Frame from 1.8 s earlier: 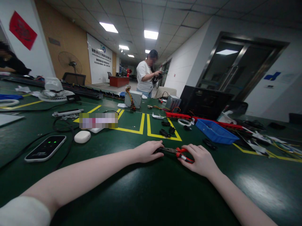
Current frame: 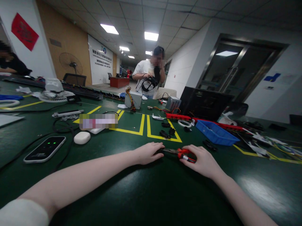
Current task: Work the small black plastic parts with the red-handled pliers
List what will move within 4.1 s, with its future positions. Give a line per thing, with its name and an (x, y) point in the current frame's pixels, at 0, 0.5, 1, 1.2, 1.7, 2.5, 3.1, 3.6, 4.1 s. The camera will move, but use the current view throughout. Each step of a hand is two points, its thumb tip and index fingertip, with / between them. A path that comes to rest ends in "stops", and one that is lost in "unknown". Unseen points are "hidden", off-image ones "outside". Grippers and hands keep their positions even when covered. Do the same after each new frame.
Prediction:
left hand: (164, 155)/(166, 148) (163, 155)/(167, 147) (163, 156)/(167, 147) (163, 156)/(166, 147) (163, 156)/(167, 147) (163, 157)/(163, 150) (159, 153)/(162, 151) stops

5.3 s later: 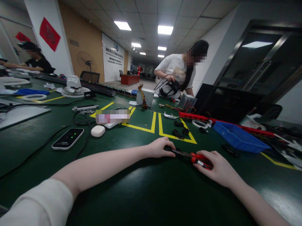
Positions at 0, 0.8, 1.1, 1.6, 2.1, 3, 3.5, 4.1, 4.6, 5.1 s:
small black plastic part: (170, 149) (174, 152) (174, 151) (172, 151) (173, 151) (176, 155) (176, 155) (175, 154) (172, 152) (177, 154)
right hand: (195, 163)/(195, 155) (195, 164)/(194, 157) (195, 165)/(195, 157) (195, 165)/(194, 157) (195, 165)/(195, 157) (201, 163)/(200, 150) (199, 164)/(199, 152) (199, 164)/(199, 154) (201, 162)/(198, 151) (201, 161)/(200, 153)

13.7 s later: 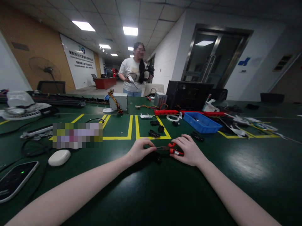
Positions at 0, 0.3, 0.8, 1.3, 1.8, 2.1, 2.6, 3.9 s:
red-handled needle-nose pliers: (170, 148) (172, 146) (174, 146) (176, 146) (176, 146) (177, 149) (174, 150) (172, 153)
left hand: (156, 147)/(155, 149) (152, 145)/(155, 142) (156, 152)/(160, 146) (158, 153)/(158, 148) (153, 160)/(156, 151) (148, 160)/(157, 153) (154, 162)/(155, 158) (154, 163)/(157, 157)
right hand: (172, 154)/(172, 143) (173, 151)/(173, 141) (175, 151)/(176, 141) (176, 152)/(177, 141) (181, 150)/(178, 140) (182, 151)/(177, 142) (181, 152)/(174, 144) (169, 156)/(174, 150)

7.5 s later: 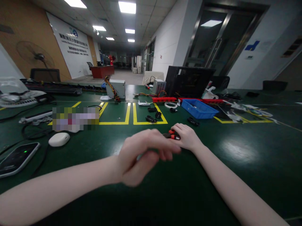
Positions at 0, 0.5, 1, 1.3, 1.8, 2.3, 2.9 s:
left hand: (155, 151)/(172, 153) (155, 143)/(156, 133) (154, 144)/(153, 138) stops

